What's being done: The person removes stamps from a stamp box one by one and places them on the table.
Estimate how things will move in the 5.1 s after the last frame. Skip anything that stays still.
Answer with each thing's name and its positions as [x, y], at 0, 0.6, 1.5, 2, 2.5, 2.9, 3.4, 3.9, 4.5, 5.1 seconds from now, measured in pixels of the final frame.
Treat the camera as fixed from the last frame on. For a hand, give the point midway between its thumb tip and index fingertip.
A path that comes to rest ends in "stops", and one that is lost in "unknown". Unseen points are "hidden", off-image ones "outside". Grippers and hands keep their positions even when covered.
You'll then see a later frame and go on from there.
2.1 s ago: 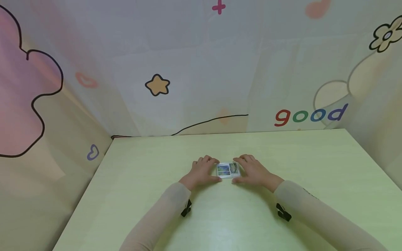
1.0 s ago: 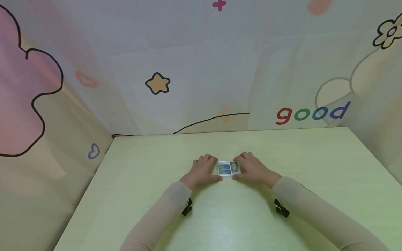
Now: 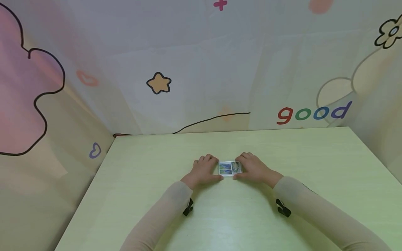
clear plastic box lid: [231, 168] [230, 168] [232, 166] [238, 167] [244, 167] [250, 167] [253, 168] [257, 168] stops
right hand: [234, 166] [234, 166] [236, 164] [241, 165] [247, 165] [252, 165] [255, 166] [260, 167] [263, 169] [261, 166]

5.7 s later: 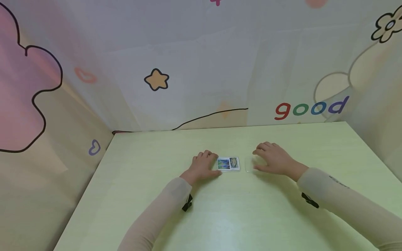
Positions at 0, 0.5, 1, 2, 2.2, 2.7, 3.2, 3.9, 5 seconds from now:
right hand: [252, 158] [245, 159] [238, 159] [234, 161] stops

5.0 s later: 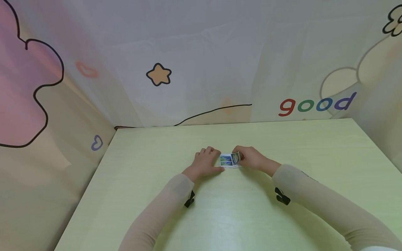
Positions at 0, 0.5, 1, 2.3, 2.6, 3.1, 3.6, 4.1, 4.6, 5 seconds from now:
stamp with tan oval picture: [236, 158] [237, 158] [239, 164] [236, 183] [235, 183] [233, 185] stops
right hand: [236, 156] [239, 155] [241, 161] [238, 177] [237, 179] [236, 178] [237, 176] [237, 175] [237, 173] [236, 165]

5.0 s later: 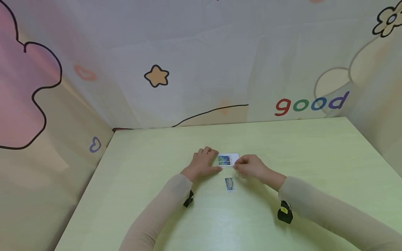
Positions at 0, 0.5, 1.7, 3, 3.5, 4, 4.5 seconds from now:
right hand: [234, 164] [235, 153] [230, 154] stops

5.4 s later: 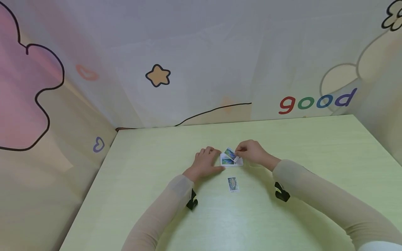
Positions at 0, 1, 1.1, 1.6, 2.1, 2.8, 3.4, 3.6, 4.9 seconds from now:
blue-green landscape stamp: [231, 155] [237, 157] [238, 159] [242, 167] [244, 174] [247, 178] [247, 181] [248, 181] [249, 184]
right hand: [236, 152] [241, 157] [242, 158] [246, 166] [247, 173] [250, 178] [250, 181] [251, 182] [253, 182]

